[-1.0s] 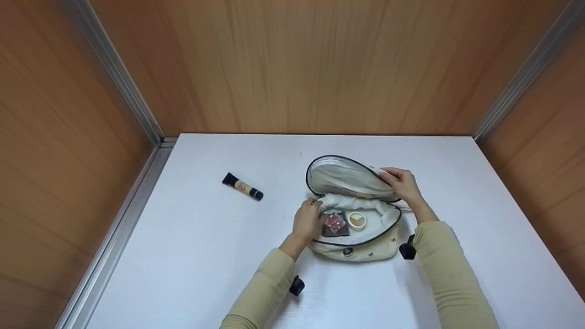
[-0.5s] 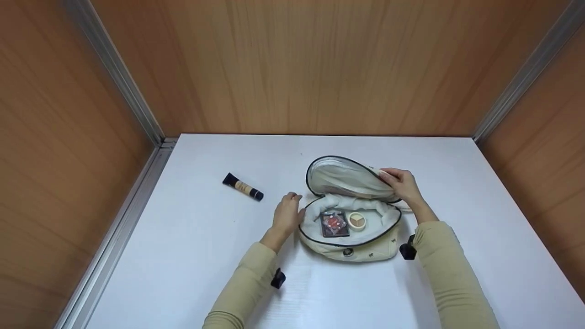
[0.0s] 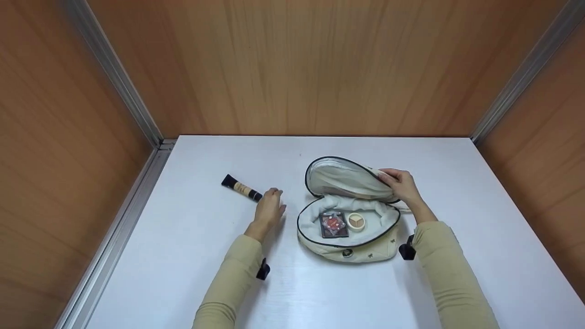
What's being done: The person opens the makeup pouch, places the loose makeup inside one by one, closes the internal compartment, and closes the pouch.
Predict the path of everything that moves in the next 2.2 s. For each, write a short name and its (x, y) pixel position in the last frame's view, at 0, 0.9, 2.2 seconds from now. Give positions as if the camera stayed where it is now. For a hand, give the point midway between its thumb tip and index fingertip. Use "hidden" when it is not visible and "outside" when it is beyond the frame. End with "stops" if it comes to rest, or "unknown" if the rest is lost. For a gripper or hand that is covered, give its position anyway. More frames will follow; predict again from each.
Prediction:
left hand: (279, 198) (259, 194) (249, 196)

